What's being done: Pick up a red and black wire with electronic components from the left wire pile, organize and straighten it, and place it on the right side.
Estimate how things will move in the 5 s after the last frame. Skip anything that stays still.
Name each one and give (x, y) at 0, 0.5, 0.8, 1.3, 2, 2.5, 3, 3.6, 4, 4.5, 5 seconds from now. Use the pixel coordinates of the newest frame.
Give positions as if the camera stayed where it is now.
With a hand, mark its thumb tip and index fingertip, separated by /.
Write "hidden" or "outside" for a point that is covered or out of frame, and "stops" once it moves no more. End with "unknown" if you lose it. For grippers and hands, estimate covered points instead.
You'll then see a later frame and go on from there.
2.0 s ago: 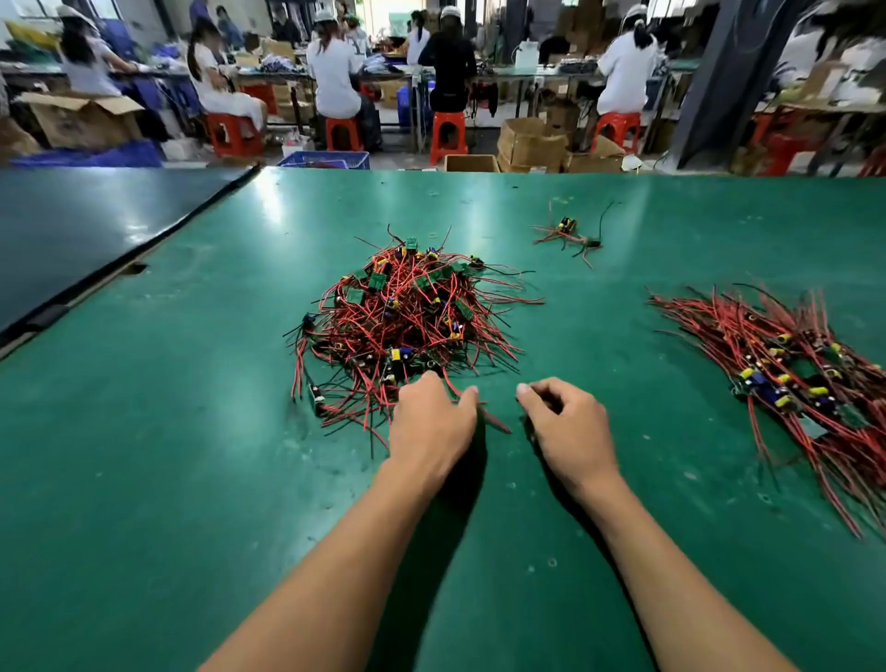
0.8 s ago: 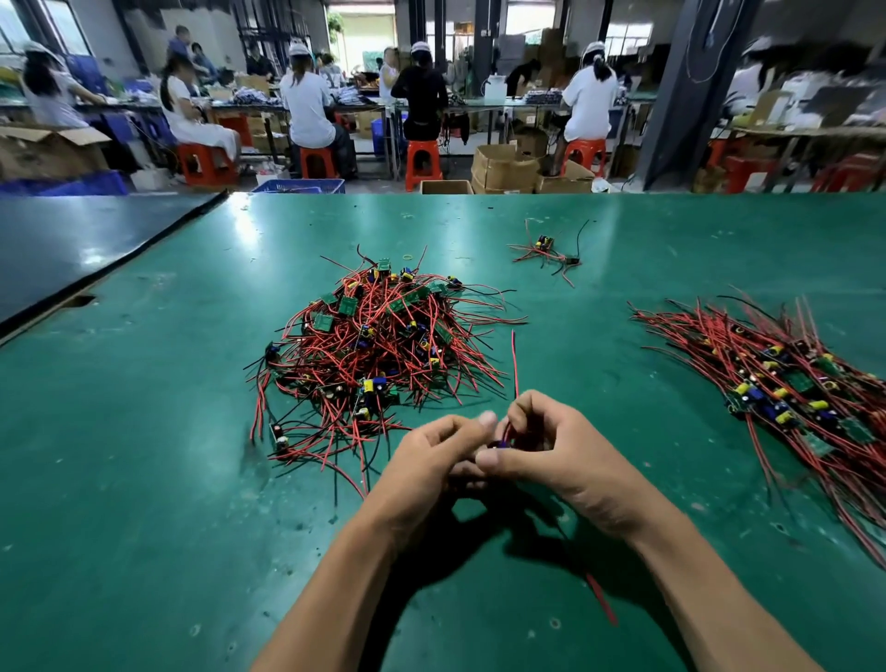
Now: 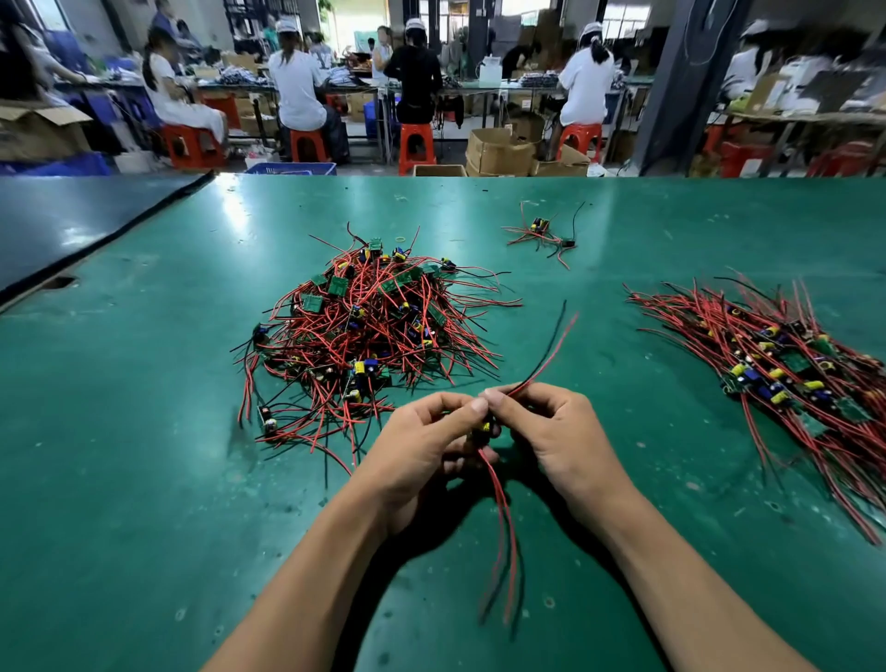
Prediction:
red and black wire with small circuit board: (483, 432) (500, 463) (494, 466) (494, 489) (489, 469) (500, 499) (456, 406) (516, 395) (516, 434) (498, 443) (502, 461)
left hand: (489, 405)/(491, 413) (502, 436)/(512, 449) (502, 435)/(514, 455) (523, 459)/(528, 480) (505, 427)/(512, 457) (536, 469)/(534, 492) (446, 366)/(465, 385) (490, 418)/(503, 392) (520, 417)/(513, 421) (506, 422)/(525, 428) (515, 445)/(521, 455)
right hand: (480, 394)/(475, 404) (483, 410)/(473, 410) (488, 410)/(478, 412) (534, 361)/(537, 382) (492, 403)/(486, 407) (555, 364)/(552, 379) (473, 422)/(473, 416) (525, 372)/(541, 403) (495, 393)/(500, 417) (489, 407)/(477, 409) (538, 375)/(525, 372)

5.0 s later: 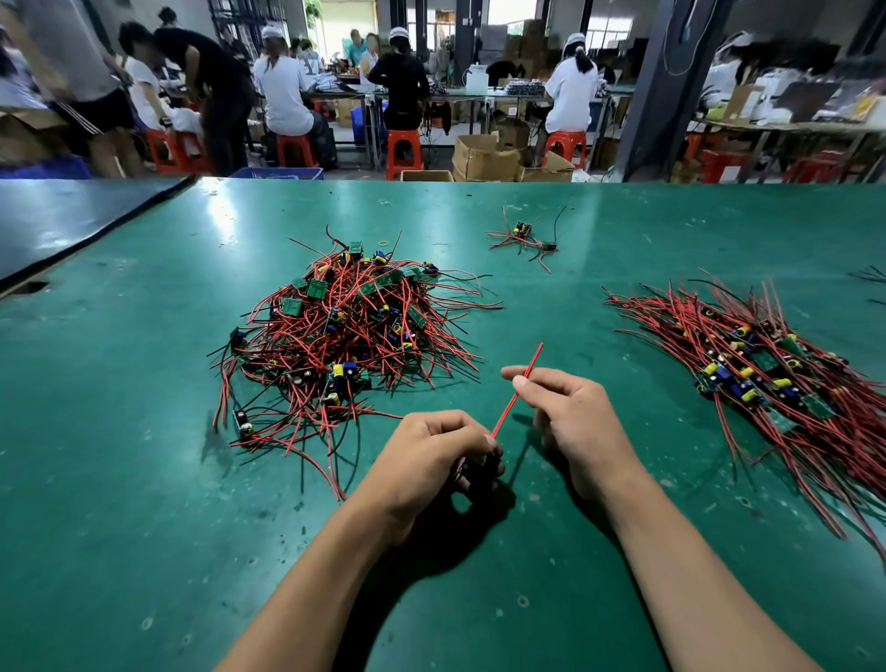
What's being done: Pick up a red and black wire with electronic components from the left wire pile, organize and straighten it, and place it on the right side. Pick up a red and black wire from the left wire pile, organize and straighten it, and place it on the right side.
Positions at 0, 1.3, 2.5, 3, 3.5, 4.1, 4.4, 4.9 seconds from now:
red and black wire with small circuit board: (479, 464) (481, 473) (573, 437) (673, 399) stops
red and black wire with small circuit board: hidden hidden hidden hidden (336, 415) (450, 438) (484, 424) (470, 398)
left hand: (492, 448)/(497, 458) (499, 428)/(504, 452) (383, 407)/(357, 358) (386, 407)/(377, 371) (351, 415)/(352, 394) (463, 420)/(474, 400) (454, 394)/(439, 343) (466, 414)/(476, 389)
right hand: (516, 378)/(503, 376) (559, 343)/(535, 371) (498, 414)/(506, 400) (479, 419)/(482, 408) (483, 420)/(481, 416) (471, 449)/(453, 425) (485, 389)/(486, 402) (491, 379)/(479, 377)

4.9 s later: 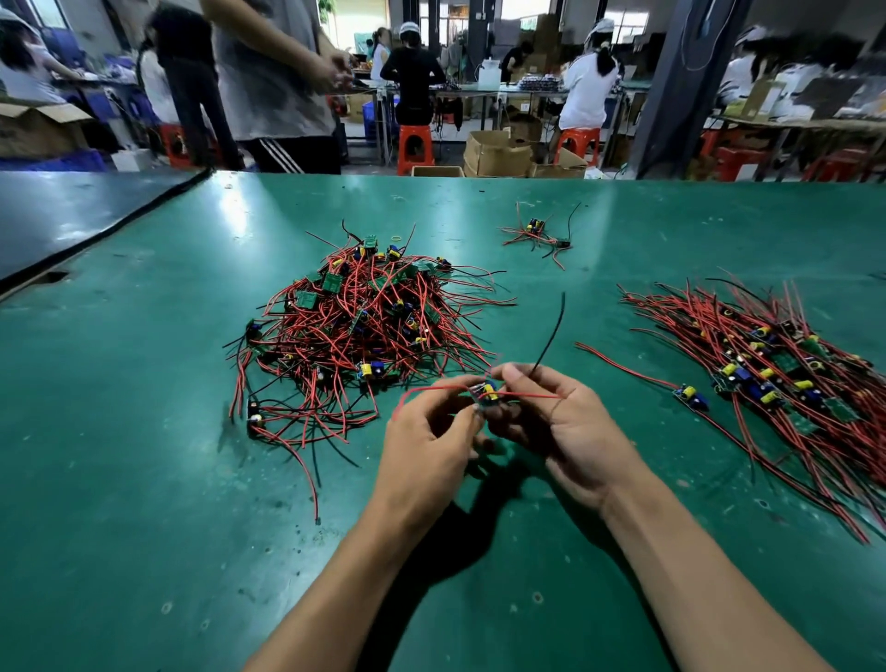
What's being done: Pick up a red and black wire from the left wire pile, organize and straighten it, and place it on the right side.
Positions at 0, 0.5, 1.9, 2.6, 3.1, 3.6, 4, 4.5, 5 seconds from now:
red and black wire with small circuit board: (485, 394) (481, 393) (482, 455) (480, 464) (480, 468) (488, 482) (472, 460) (479, 471) (446, 397)
left hand: (480, 409)/(490, 385) (495, 414)/(493, 377) (495, 425)/(506, 432) (504, 426)/(510, 441) (509, 431)/(514, 448) (514, 445)/(518, 460) (494, 422)/(503, 440) (511, 437)/(515, 455) (428, 358)/(435, 372)
right hand: (506, 374)/(494, 372) (490, 375)/(476, 387) (482, 402)/(475, 409) (495, 394)/(484, 403) (534, 364)/(532, 383) (573, 355)/(572, 377) (481, 406)/(474, 413) (551, 354)/(555, 378) (440, 433)/(448, 429)

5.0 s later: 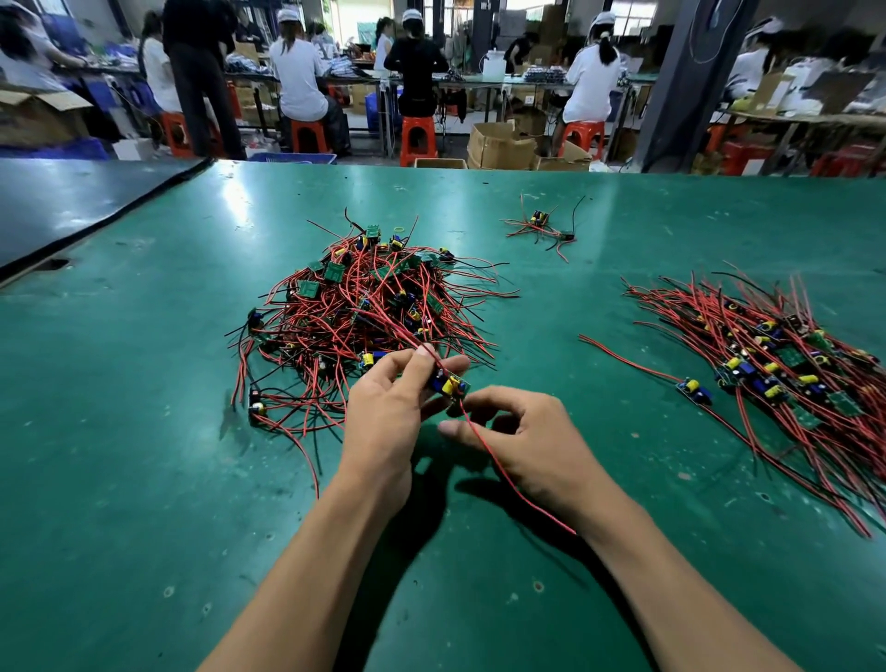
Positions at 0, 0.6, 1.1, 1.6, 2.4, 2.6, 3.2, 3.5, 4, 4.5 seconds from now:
red and black wire with small circuit board: (448, 385) (485, 374) (479, 388) (498, 408) (500, 449) (504, 451) (493, 445) (493, 449) (487, 448) (498, 462)
left hand: (430, 346)/(438, 361) (461, 359)/(463, 364) (462, 373)/(462, 373) (483, 382)/(493, 398) (517, 428)/(522, 426) (512, 426)/(516, 426) (504, 421)/(514, 428) (517, 428)/(526, 435) (506, 416)/(518, 432) (523, 431)/(531, 448)
right hand: (442, 421)/(450, 418) (490, 360)/(482, 372) (482, 364)/(471, 381) (495, 370)/(487, 394) (487, 383)/(504, 399) (490, 382)/(488, 394) (499, 376)/(498, 393) (547, 346)/(534, 360) (491, 381)/(484, 397) (579, 341)/(584, 355)

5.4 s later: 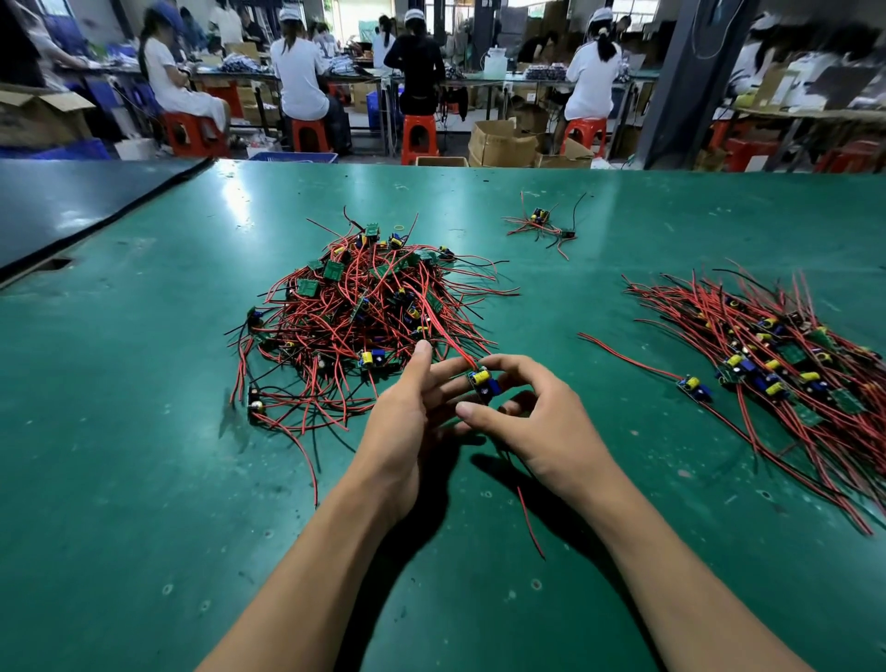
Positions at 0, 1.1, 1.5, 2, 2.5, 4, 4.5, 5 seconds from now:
red and black wire with small circuit board: (483, 384) (628, 398) (663, 391) stops
red and black wire with small circuit board: (374, 358) (374, 358) (387, 350) (384, 364) (470, 381) hidden (484, 434) (489, 445)
left hand: (426, 343)/(475, 363) (400, 386)/(370, 340) (406, 377)/(397, 351) (392, 386)/(382, 332) (479, 390)/(464, 351) unknown
right hand: (462, 406)/(479, 369) (529, 397)/(549, 368) (496, 406)/(500, 391) (500, 400)/(497, 396) (476, 378)/(467, 403) unknown

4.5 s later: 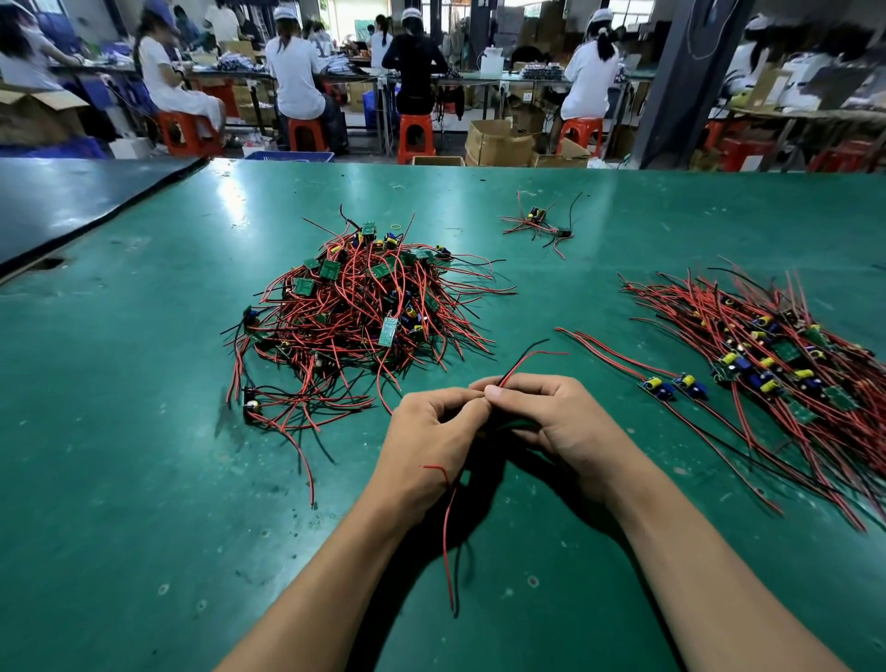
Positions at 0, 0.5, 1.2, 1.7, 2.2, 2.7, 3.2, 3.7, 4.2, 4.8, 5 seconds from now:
red and black wire with small circuit board: (479, 432) (483, 444) (480, 449) (477, 446) (483, 460) (471, 459) (443, 384) (472, 370) (496, 379) (497, 428) (492, 436)
right hand: (484, 395)/(470, 395) (510, 375)/(495, 377) (513, 379)/(500, 375) (509, 369)/(496, 380) (535, 356)/(525, 369) (562, 332)/(538, 352) (443, 426)/(450, 417) (478, 360)/(478, 397) (492, 362)/(485, 372) (487, 377)/(485, 382) (483, 381)/(489, 390)

